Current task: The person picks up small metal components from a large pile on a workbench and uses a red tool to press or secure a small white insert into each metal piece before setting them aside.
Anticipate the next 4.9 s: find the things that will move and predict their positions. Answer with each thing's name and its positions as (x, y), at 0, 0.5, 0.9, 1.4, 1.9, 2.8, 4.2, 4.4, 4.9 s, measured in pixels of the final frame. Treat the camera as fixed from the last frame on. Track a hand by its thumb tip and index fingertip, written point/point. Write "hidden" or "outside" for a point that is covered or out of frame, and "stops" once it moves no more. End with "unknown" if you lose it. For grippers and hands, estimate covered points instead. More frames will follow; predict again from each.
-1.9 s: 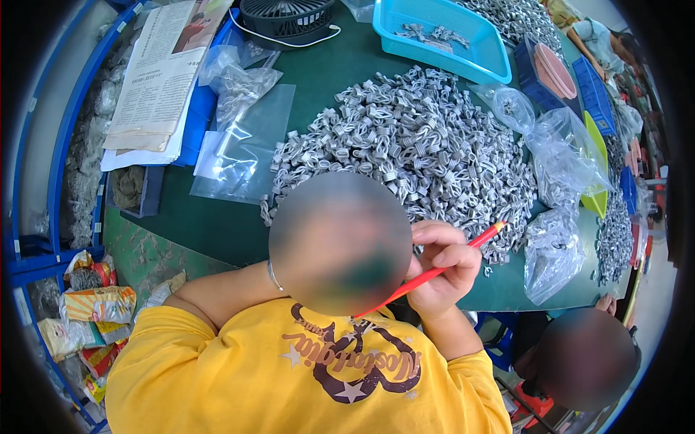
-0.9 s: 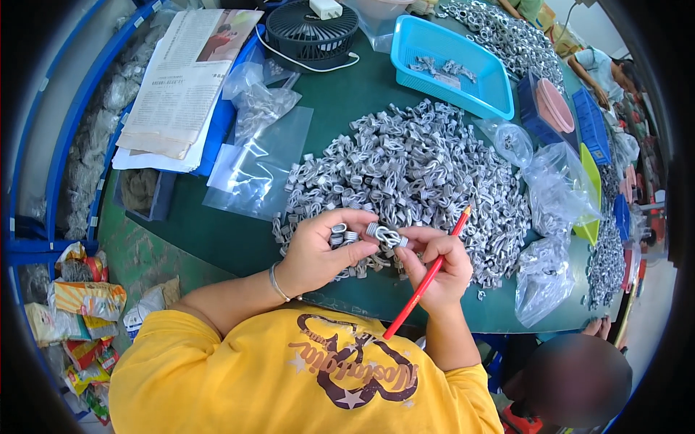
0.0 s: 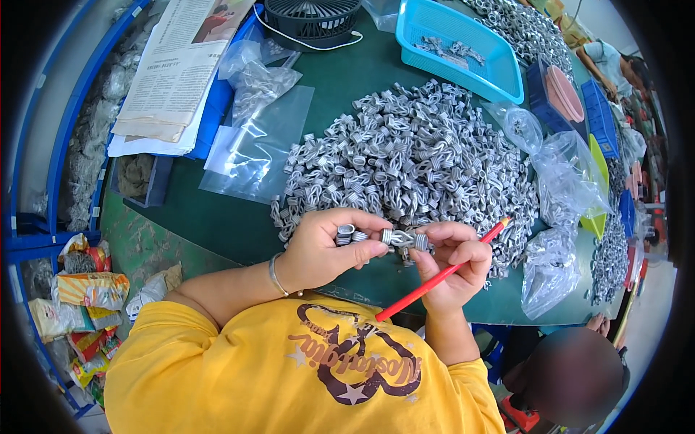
red pencil: (445, 272) (439, 258) (437, 261) (435, 265) (433, 268) (426, 250) (429, 269) (439, 271) (434, 283)
handful of metal pieces: (349, 235) (349, 245) (349, 244) (350, 242) (352, 240) (345, 236) (353, 243) (353, 238) (355, 251)
knotted metal piece: hidden hidden hidden hidden hidden (413, 223) (397, 247) (403, 242) (400, 248)
left hand: (380, 251)/(387, 232) (368, 228)/(387, 223) (372, 247)/(388, 227) (370, 250)/(385, 237) (383, 256)/(385, 236) (361, 228)/(367, 222) (380, 254)/(385, 237) (380, 253)/(383, 233) (381, 245)/(387, 238)
right hand: (410, 253)/(451, 254) (424, 227)/(442, 244) (421, 216)/(437, 222) (417, 230)/(438, 233) (407, 253)/(433, 253) (402, 228)/(422, 235) (405, 252)/(428, 254) (410, 254)/(442, 254) (400, 261)/(436, 272)

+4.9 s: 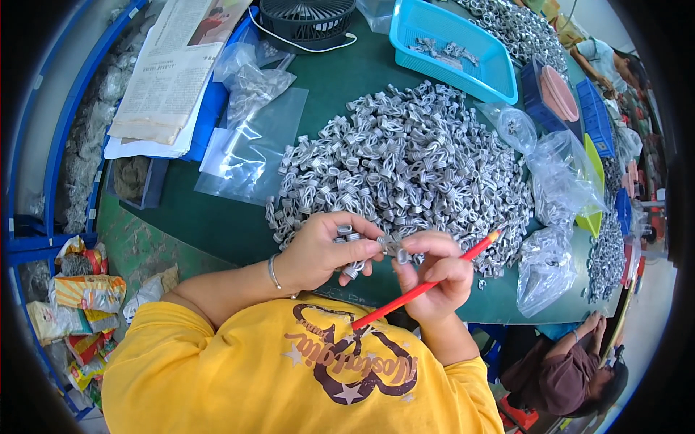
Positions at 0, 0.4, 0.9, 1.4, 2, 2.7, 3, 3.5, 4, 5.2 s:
red pencil: (428, 283) (418, 270) (431, 236) (442, 271) (433, 270) (373, 265) (423, 265) (469, 363) (460, 313) (415, 254)
knotted metal piece: hidden hidden (415, 206) (395, 242) (395, 249) hidden hidden hidden hidden hidden
left hand: (375, 245)/(381, 238) (362, 227)/(381, 231) (364, 238)/(369, 232) (375, 256)/(377, 235) (379, 261)/(382, 239) (331, 189)/(394, 217) (350, 197)/(410, 236) (339, 187)/(376, 195) (328, 268)/(338, 250) (370, 245)/(371, 223)
right hand: (394, 261)/(430, 272) (389, 240)/(410, 251) (413, 212)/(430, 222) (416, 247)/(438, 248) (403, 259)/(433, 256) (346, 266)/(354, 243) (403, 239)/(417, 235) (471, 344)/(476, 348) (439, 289)/(454, 296) (396, 224)/(417, 230)

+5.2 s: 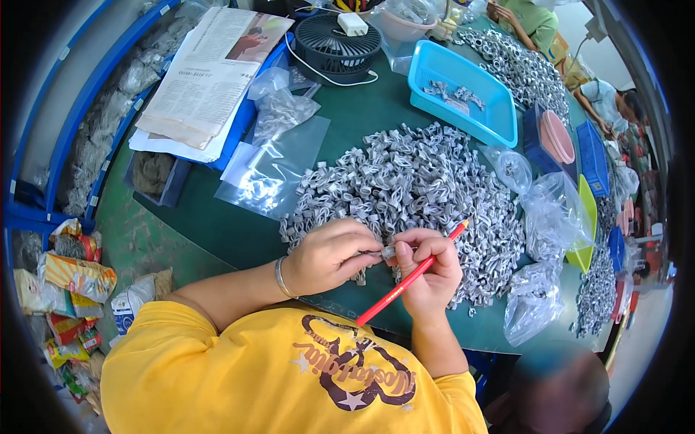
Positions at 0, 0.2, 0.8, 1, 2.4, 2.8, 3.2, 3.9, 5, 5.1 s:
red pencil: (414, 275) (404, 274) (418, 272) (416, 279) (418, 298) (408, 296) (391, 288) (389, 276) stops
knotted metal piece: (383, 253) (379, 240) hidden hidden hidden (387, 273) (372, 270) (376, 247) (374, 257) (377, 258)
left hand: (374, 264)/(377, 244) (369, 251)/(371, 246) (368, 258)/(372, 255) (376, 270)/(386, 264) (392, 266)/(385, 272) (389, 251)/(381, 262) (381, 247)/(365, 261) (380, 222)/(377, 237) (377, 223)/(375, 252) (379, 229)/(370, 252)
right hand: (399, 248)/(417, 254) (379, 258)/(405, 252) (362, 280)/(399, 267) (362, 276)/(396, 271) (367, 296)/(411, 283) (361, 299)/(401, 279) (349, 287)/(386, 270) (349, 270)/(389, 252) stops

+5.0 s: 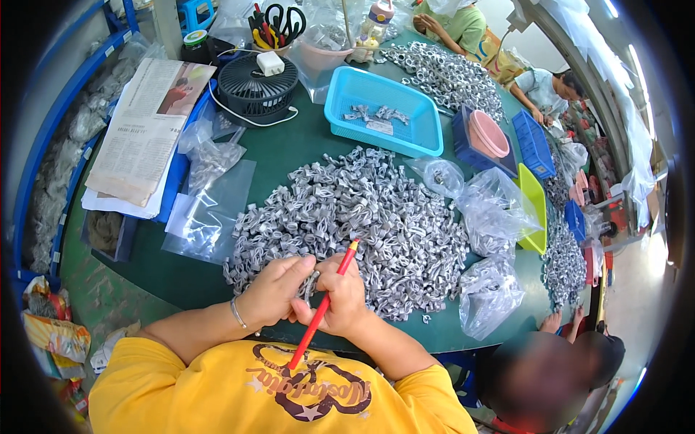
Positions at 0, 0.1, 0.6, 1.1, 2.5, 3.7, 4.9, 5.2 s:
red pencil: (325, 305) (328, 304) (332, 307) (335, 321) (335, 316) (354, 309) (351, 321) (347, 323)
knotted metal piece: (309, 286) (313, 287) (313, 289) (318, 280) (318, 284) (325, 303) stops
handful of metal pieces: hidden hidden hidden (305, 296) (313, 301) (316, 319) hidden hidden
left hand: (307, 254)/(312, 281) (310, 260)/(308, 282) (314, 260)/(312, 277) (314, 264)/(302, 284) (310, 283)/(304, 303) (316, 301)/(304, 323) (319, 304)/(310, 319) (313, 299)/(303, 310)
right hand: (292, 297)/(319, 282) (291, 299)/(321, 283) (291, 305)/(329, 284) (315, 295)/(332, 301) (334, 302)/(331, 298) (322, 334)/(348, 293) (310, 325)/(348, 302) (303, 327)/(345, 308)

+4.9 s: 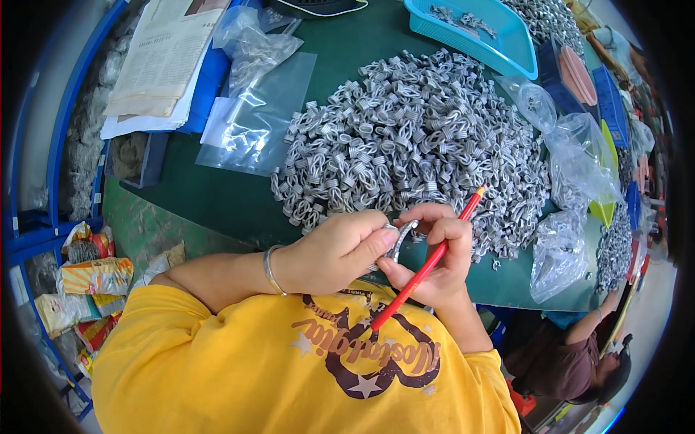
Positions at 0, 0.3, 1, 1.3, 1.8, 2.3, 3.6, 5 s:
red pencil: (430, 263) (425, 264) (424, 267) (423, 265) (436, 266) (446, 263) (432, 208) (433, 234)
knotted metal piece: (403, 239) (397, 236) (396, 219) (397, 214) (400, 222) (415, 235) hidden hidden
handful of metal pieces: hidden hidden hidden (386, 237) (373, 233) (360, 229) hidden hidden
left hand: (394, 235)/(378, 252) (388, 228)/(372, 240) (389, 205)/(372, 218) (389, 213)/(376, 229) (383, 225)/(389, 205) (389, 244)/(391, 226) (375, 217)/(378, 195) (368, 229)/(361, 230)
right hand: (378, 261)/(431, 237) (369, 263)/(425, 245) (385, 245)/(424, 242) (396, 236)/(422, 243) (407, 233)/(426, 246) (414, 242)/(446, 237) (369, 229)/(386, 220) (371, 251)/(394, 240)

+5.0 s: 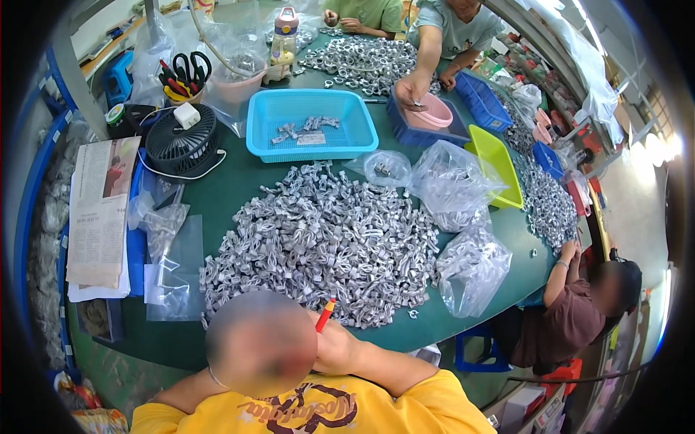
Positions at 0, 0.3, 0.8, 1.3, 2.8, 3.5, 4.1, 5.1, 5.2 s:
red pencil: (321, 323) (326, 321) (319, 323) (319, 316) (312, 343) (309, 343) (317, 347) (355, 374) (337, 363)
knotted metal piece: hidden hidden hidden hidden (284, 329) (286, 334) (282, 336) (334, 349) (313, 345)
left hand: (277, 336)/(272, 339) (288, 343)/(285, 344) (288, 340)/(284, 343) (282, 334)/(282, 336) (271, 313)/(289, 328) (278, 329)/(277, 337) (255, 331)/(262, 349) (268, 368)/(274, 356) (267, 364)/(271, 352)
right hand: (283, 351)/(291, 339) (288, 354)/(298, 339) (289, 352)/(299, 336) (291, 354)/(279, 334) (279, 346)/(303, 326) (293, 346)/(285, 342) (293, 349)/(305, 341) (334, 354)/(337, 359) (334, 352)/(335, 357)

